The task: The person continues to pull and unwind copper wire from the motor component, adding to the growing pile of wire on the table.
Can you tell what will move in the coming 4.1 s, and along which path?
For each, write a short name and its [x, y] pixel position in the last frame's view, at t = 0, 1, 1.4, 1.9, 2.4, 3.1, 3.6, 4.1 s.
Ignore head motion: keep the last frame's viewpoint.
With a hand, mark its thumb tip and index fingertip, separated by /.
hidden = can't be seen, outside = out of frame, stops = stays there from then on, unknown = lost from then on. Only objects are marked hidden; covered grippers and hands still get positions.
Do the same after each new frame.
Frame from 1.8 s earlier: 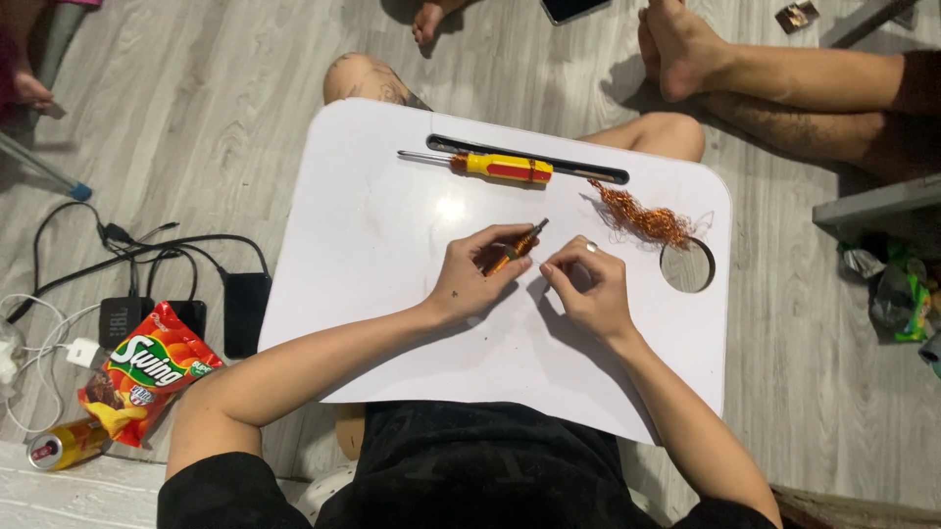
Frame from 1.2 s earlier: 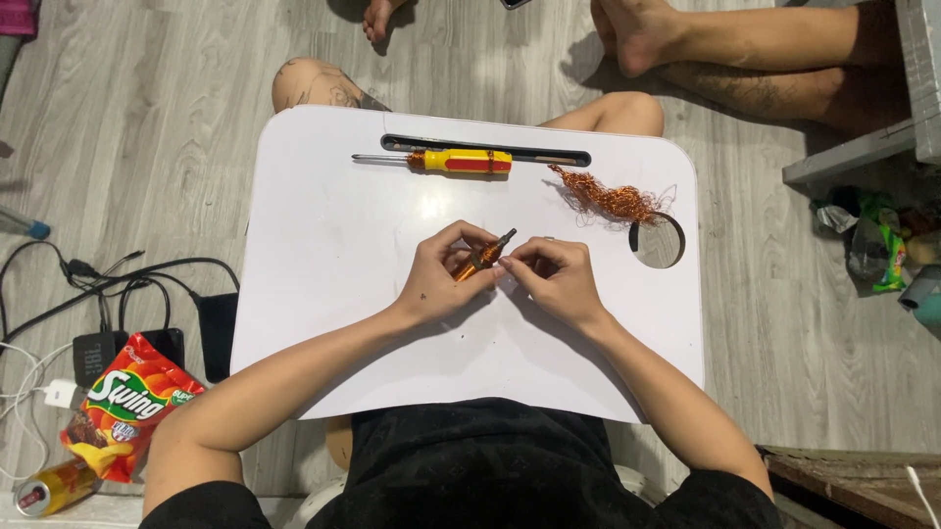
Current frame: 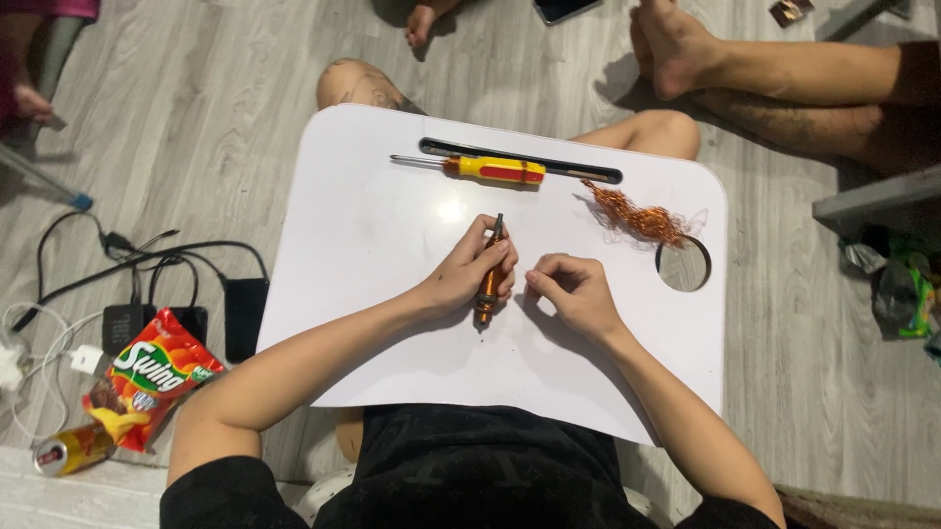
copper-wound motor armature: [490, 276] [463, 252] [474, 247] [467, 237] [479, 250] [460, 231] [466, 236] [450, 220]
thin copper wire strand: hidden hidden [526, 283] [532, 282] [538, 282] [505, 261] [508, 271] [498, 288]
left hand: [505, 241]/[510, 237] [456, 208]/[455, 218] [470, 205]/[473, 202] [452, 197]/[453, 199] [482, 208]/[485, 206] [452, 185]/[455, 188] [452, 190]/[454, 191] [431, 179]/[434, 178]
right hand: [525, 273]/[529, 289] [549, 337]/[517, 327] [571, 264]/[563, 265] [513, 348]/[499, 349] [583, 266]/[568, 247] [499, 312]/[496, 299] [496, 331]/[492, 321] [513, 317]/[506, 307]

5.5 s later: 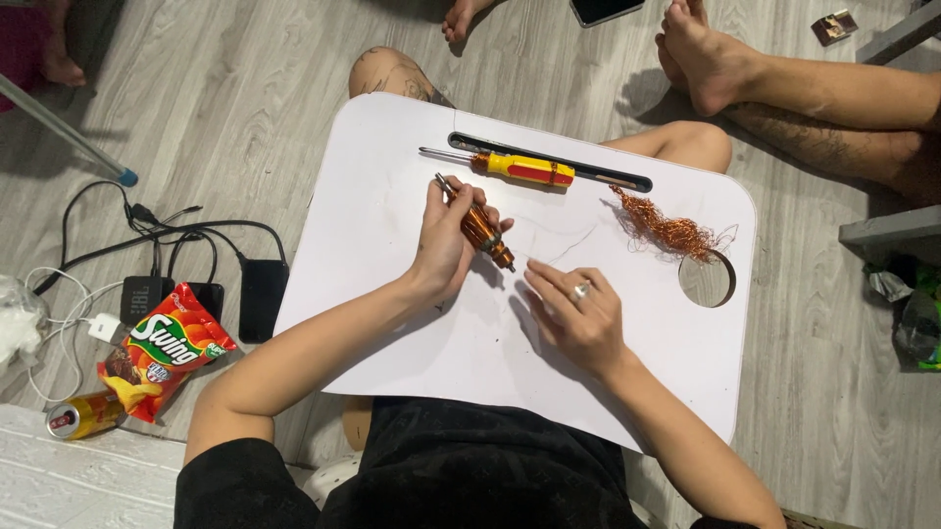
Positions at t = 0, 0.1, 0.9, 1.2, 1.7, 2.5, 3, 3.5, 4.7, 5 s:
copper-wound motor armature: [478, 226] [481, 233] [486, 240] [479, 235] [480, 233] [505, 269] [508, 276] [511, 277] [536, 302] [541, 300]
thin copper wire strand: [566, 247] [563, 249] [547, 260] [527, 294] [514, 299] [470, 356] [466, 358] hidden hidden hidden
left hand: [465, 188]/[461, 185] [471, 193]/[469, 191] [479, 198]/[478, 197] [473, 193]/[471, 194] [470, 191]/[469, 191] [519, 232]/[519, 228] [523, 244]/[525, 242] [532, 246]/[534, 243] [545, 323]/[553, 293] [550, 324]/[560, 278]
right hand: [523, 291]/[523, 278] [522, 285]/[515, 284] [563, 285]/[562, 291] [537, 314]/[554, 313] [510, 339]/[518, 345] [529, 285]/[545, 267] [526, 292]/[528, 276] [558, 274]/[549, 277] [572, 274]/[587, 280] [586, 272]/[620, 292]

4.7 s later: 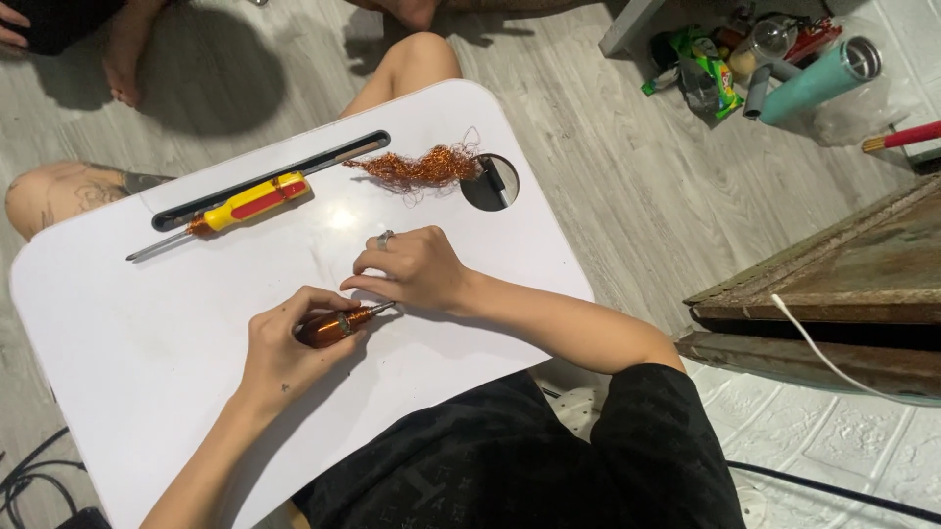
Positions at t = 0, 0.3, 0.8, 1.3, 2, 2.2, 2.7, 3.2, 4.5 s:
copper-wound motor armature: [338, 325] [338, 322] [312, 298] [297, 283] [329, 308] [333, 312] [328, 300] [312, 288] [312, 283]
thin copper wire strand: hidden hidden hidden [327, 327] hidden hidden hidden [331, 349] hidden
left hand: [364, 334]/[347, 306] [364, 334]/[340, 291] [345, 300]/[331, 286] [326, 295]/[297, 270] [353, 322]/[342, 288] [355, 332]/[324, 250] [351, 312]/[343, 281] [321, 301]/[309, 264] [327, 299]/[325, 280]
right hand: [345, 280]/[364, 275] [342, 277]/[390, 270] [339, 288]/[366, 286] [341, 298]/[359, 305] [342, 268]/[355, 266] [345, 269]/[369, 262] [330, 289]/[360, 292] [344, 286]/[343, 287] [340, 298]/[349, 298]

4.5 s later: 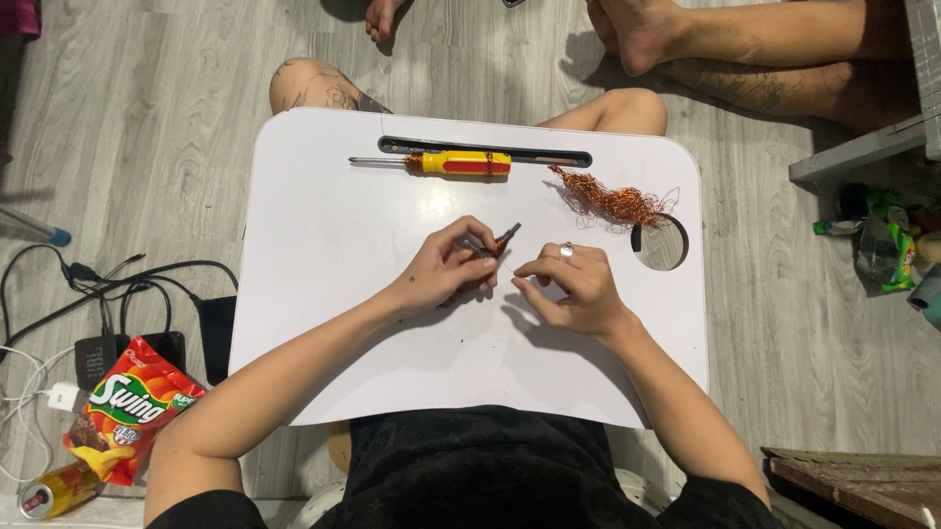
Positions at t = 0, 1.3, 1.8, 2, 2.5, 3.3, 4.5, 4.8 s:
copper-wound motor armature: [490, 253] [491, 296] [490, 278] [480, 271] [476, 265] [494, 305] [487, 306] [487, 288]
left hand: [495, 272]/[499, 256] [502, 317]/[517, 283] [504, 292]/[517, 277] [500, 266]/[504, 254] [493, 258]/[486, 229] [501, 325]/[515, 283] [504, 328]/[513, 304] [507, 305]/[507, 284]
right hand: [514, 277]/[522, 281] [516, 268]/[523, 276] [517, 276]/[521, 272] [528, 263]/[523, 248] [522, 259]/[511, 254] [516, 283]/[540, 281] [506, 308]/[516, 299] [518, 285]/[519, 278]

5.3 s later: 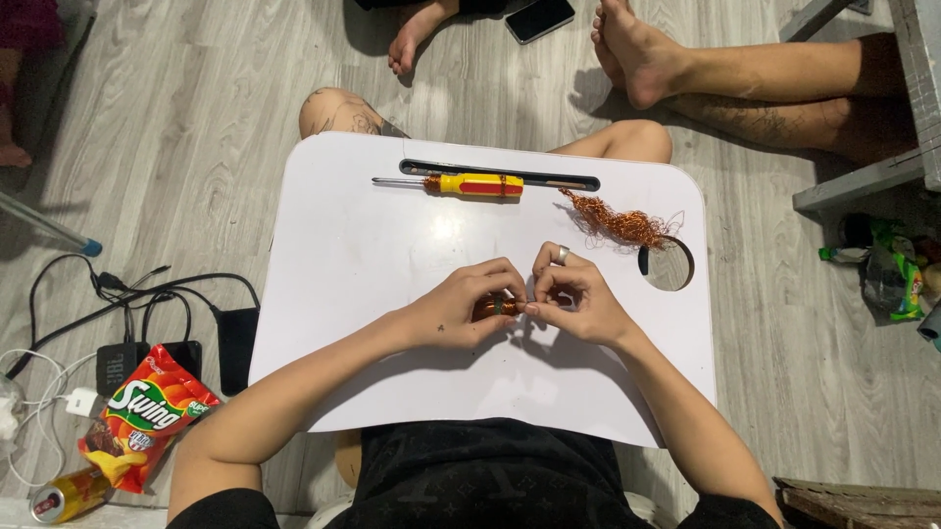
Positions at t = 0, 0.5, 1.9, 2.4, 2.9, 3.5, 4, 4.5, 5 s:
copper-wound motor armature: [497, 306] [494, 294] [490, 285] [480, 267] [467, 260] [445, 246] [449, 245] [443, 241] [450, 247]
thin copper wire strand: hidden hidden hidden [506, 272] hidden hidden [486, 279] [489, 285] [493, 292]
left hand: [514, 319]/[520, 308] [516, 308]/[516, 297] [495, 265]/[511, 244] [470, 230]/[487, 214] [452, 222]/[467, 202] [420, 220]/[423, 199] [430, 216]/[432, 193] [414, 209]/[420, 183] [429, 216]/[435, 194]
right hand: [524, 307]/[541, 309] [537, 287]/[540, 294] [520, 277]/[521, 286] [523, 281]/[529, 304] [504, 300]/[499, 320] [496, 317]/[470, 303] [539, 302]/[530, 315] [515, 296]/[507, 306] [539, 332]/[525, 342]

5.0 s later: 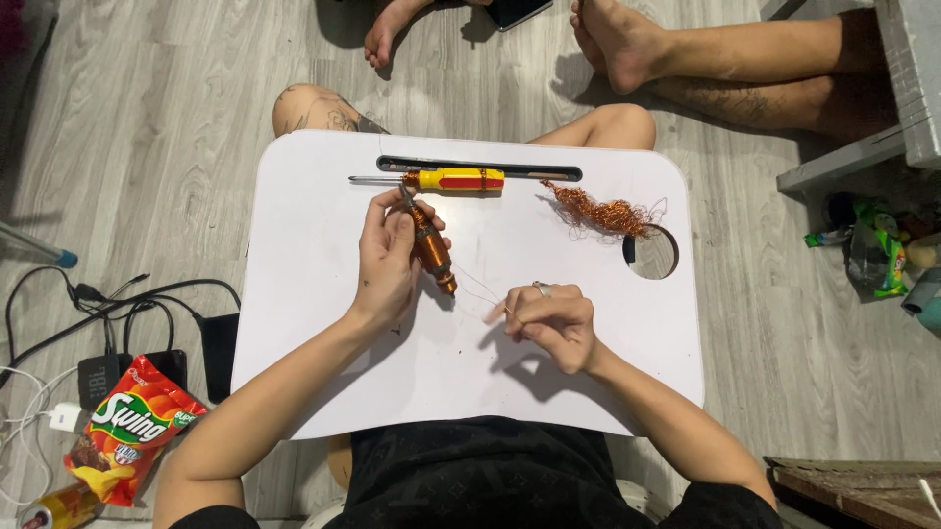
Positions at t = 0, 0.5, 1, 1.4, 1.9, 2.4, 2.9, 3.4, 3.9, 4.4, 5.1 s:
copper-wound motor armature: [429, 245] [402, 220] [420, 243] [386, 217] [412, 234] [423, 241] [406, 214] [408, 221] [416, 241] [434, 270] [457, 267]
thin copper wire strand: [475, 289] [456, 298] [500, 258] [457, 290] [492, 256] [495, 250] [483, 275] [501, 255] [492, 250] [484, 301] [512, 372]
left hand: [406, 215]/[411, 191] [369, 197]/[370, 174] [395, 210]/[408, 183] [353, 194]/[351, 167] [385, 205]/[389, 181] [412, 207]/[417, 184] [380, 191]/[370, 176] [394, 190]/[394, 171] [405, 206]/[422, 184] [435, 234]/[451, 220] [466, 265]/[478, 248]
right hand: [523, 329]/[509, 339] [477, 326]/[470, 345] [557, 257]/[542, 262] [510, 325]/[500, 343] [575, 252]/[557, 266] [565, 248]/[552, 261] [549, 272]/[540, 289] [575, 244]/[560, 253] [547, 240]/[539, 243] [525, 295]/[501, 248] [492, 288]/[482, 283]

